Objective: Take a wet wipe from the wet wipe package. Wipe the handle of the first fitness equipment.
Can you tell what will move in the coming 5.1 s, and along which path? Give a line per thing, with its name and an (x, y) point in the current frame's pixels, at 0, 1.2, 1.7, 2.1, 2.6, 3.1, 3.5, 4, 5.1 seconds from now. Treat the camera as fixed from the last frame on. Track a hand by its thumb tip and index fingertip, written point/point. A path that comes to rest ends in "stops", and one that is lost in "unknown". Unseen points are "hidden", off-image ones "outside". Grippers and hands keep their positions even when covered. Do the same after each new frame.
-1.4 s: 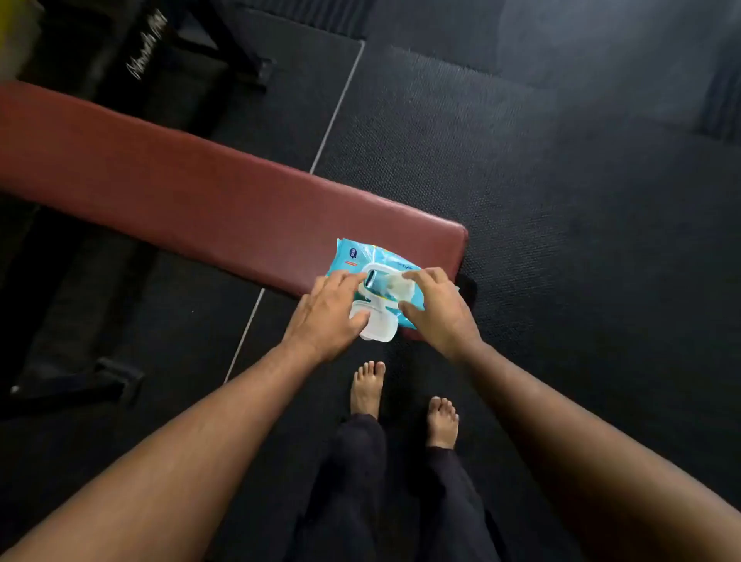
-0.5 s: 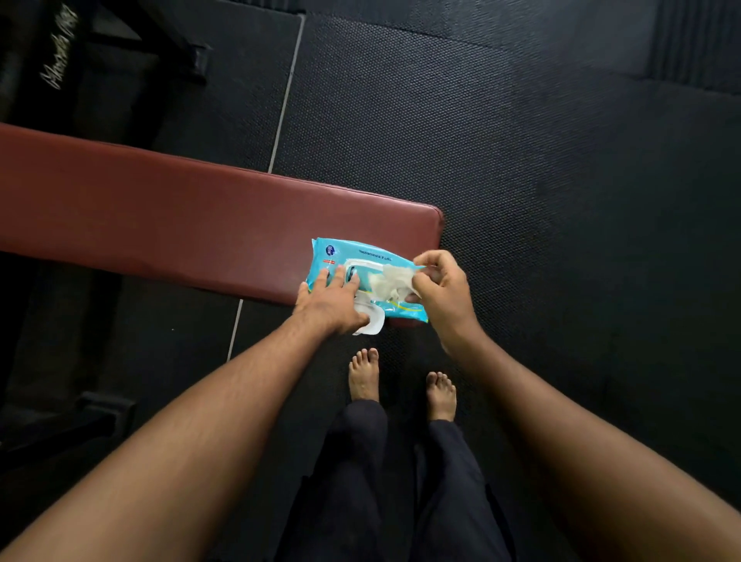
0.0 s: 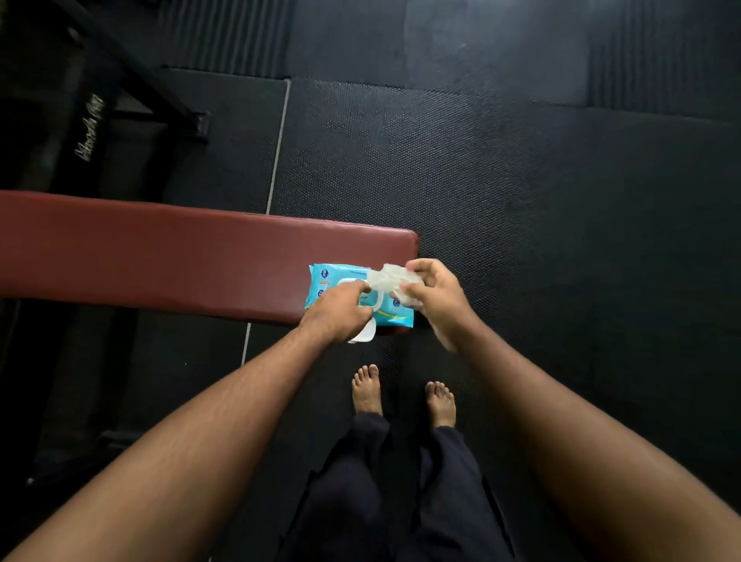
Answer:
left hand: (368, 306)/(368, 287) outside unknown

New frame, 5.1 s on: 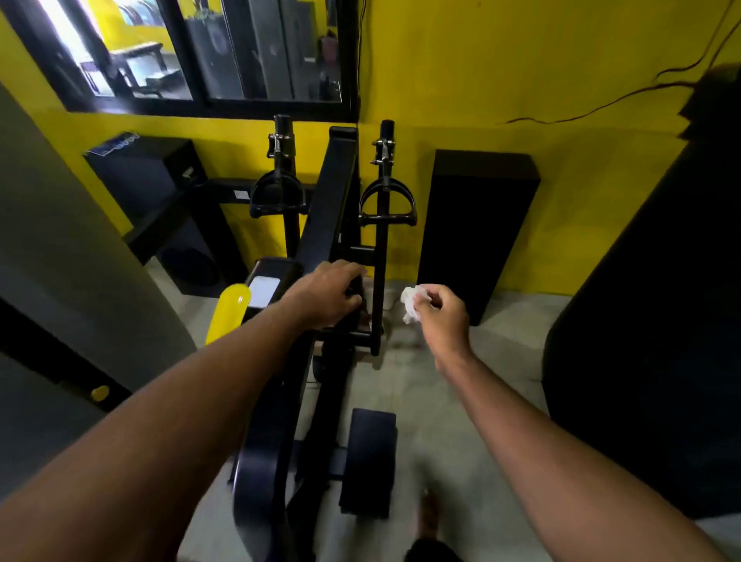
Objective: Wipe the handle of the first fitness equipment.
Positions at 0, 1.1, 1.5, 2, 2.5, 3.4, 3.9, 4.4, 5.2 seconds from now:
white wet wipe: (412, 302) (389, 210) (382, 214) (386, 214) (413, 212) (383, 221) (378, 223) (415, 224) (394, 226)
left hand: (361, 291)/(365, 261) (386, 200)/(401, 191) (386, 201)/(403, 190) (389, 200)/(406, 187) stops
right hand: (418, 289)/(416, 287) (386, 220)/(390, 211) (384, 224)/(383, 214) (388, 220)/(389, 212) (411, 217)/(412, 216) (383, 221)/(383, 220) (385, 227)/(385, 221) (414, 227)/(416, 223) (391, 226)/(392, 224)

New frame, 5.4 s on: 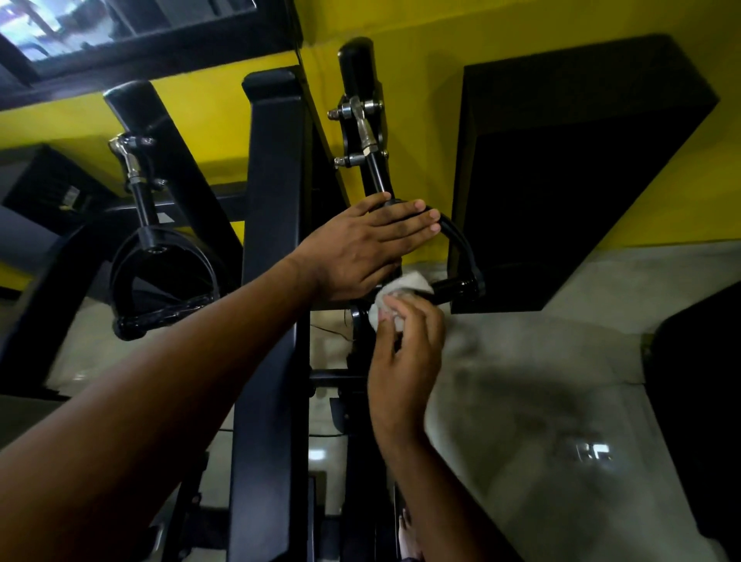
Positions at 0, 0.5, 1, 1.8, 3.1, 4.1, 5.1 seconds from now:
white wet wipe: (397, 294) (445, 284) (273, 561) hidden hidden outside (163, 294)
left hand: (402, 259)/(432, 220) (387, 271)/(425, 221) outside unknown
right hand: (380, 316)/(380, 298) (461, 308)/(449, 292) outside/(255, 548) unknown

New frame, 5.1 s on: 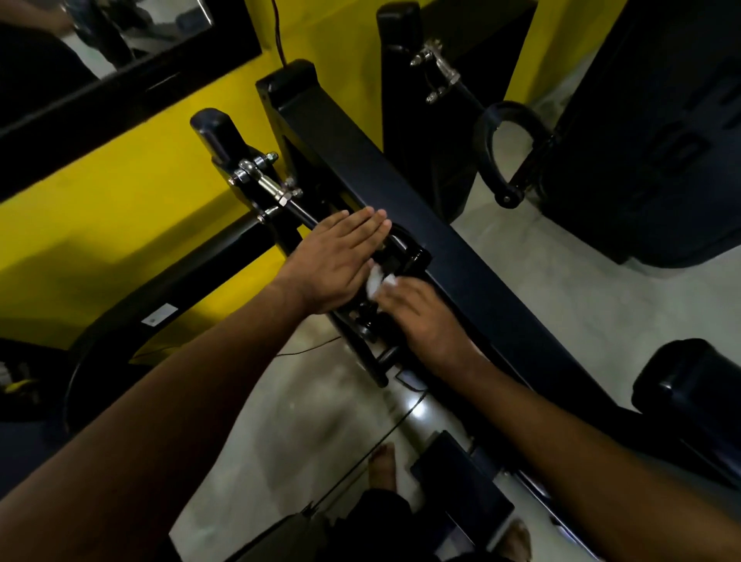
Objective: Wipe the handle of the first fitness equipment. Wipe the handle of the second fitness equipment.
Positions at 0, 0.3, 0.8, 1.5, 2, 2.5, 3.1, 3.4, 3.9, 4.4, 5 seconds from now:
white wet wipe: (379, 280) (383, 273) (403, 308) (363, 305) (380, 283) (395, 263) (405, 291) (398, 309) (419, 342) outside hidden
left hand: (372, 258)/(383, 220) (372, 258)/(382, 219) (370, 259)/(382, 221) (366, 259)/(382, 221) (364, 259)/(381, 224) (367, 260)/(381, 224) (367, 261)/(381, 222) (368, 263)/(379, 224) (402, 275)/(412, 242) outside unknown
right hand: (396, 308)/(382, 286) (404, 287)/(393, 270) (400, 304)/(399, 291) (366, 344)/(358, 317) (396, 288)/(388, 278) (413, 284)/(409, 271) (396, 300)/(391, 290) (394, 310)/(386, 302) (430, 335)/(432, 342) outside unknown

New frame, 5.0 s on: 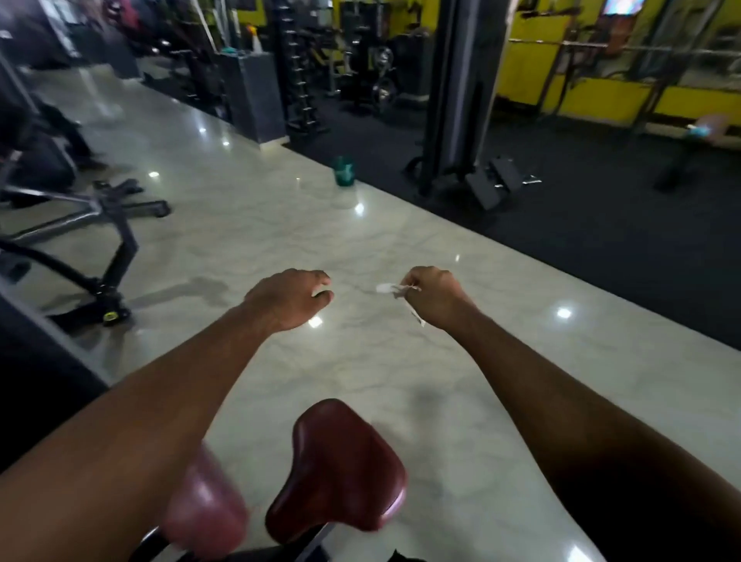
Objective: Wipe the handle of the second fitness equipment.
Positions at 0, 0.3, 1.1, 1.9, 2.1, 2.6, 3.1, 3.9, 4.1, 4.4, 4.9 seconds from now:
white wet wipe: (399, 295) (436, 258) (292, 176) (81, 167) (25, 167) outside outside outside outside outside outside
left hand: (330, 292)/(329, 279) (376, 254)/(370, 245) (260, 195)/(247, 195) (55, 176)/(41, 179) outside outside outside outside stops
right hand: (402, 289)/(399, 295) (438, 247)/(437, 251) (286, 173)/(284, 174) (74, 163)/(77, 165) (16, 161)/(15, 164) outside outside outside outside outside outside

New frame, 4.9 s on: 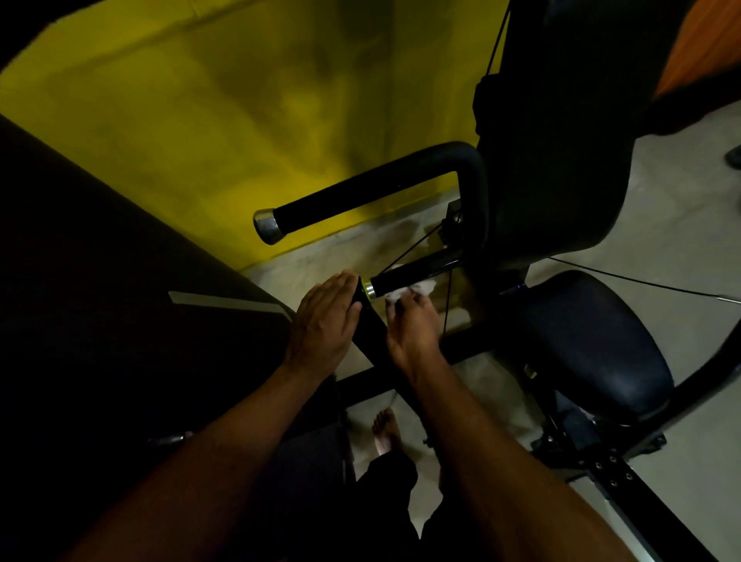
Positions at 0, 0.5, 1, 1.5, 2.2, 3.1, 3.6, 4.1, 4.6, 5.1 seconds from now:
white wet wipe: (413, 290) (413, 291) (412, 292) (412, 293) (460, 264) (467, 267) (499, 244) (468, 240) (469, 262) (500, 241)
left hand: (355, 303)/(349, 276) (357, 299)/(351, 276) (360, 298)/(355, 274) (359, 300)/(356, 275) (363, 300)/(360, 273) (378, 296)/(376, 270) (389, 291)/(388, 268) (393, 291)/(389, 266) (403, 287)/(398, 263) (403, 282)/(404, 262)
right hand: (404, 294)/(401, 284) (390, 282)/(388, 271) (410, 260)/(408, 254) (408, 294)/(404, 288) (426, 276)/(433, 261) (450, 274)/(451, 261) (482, 256)/(481, 245) (442, 276)/(437, 247) (475, 268)/(477, 253) (493, 243)/(482, 231)

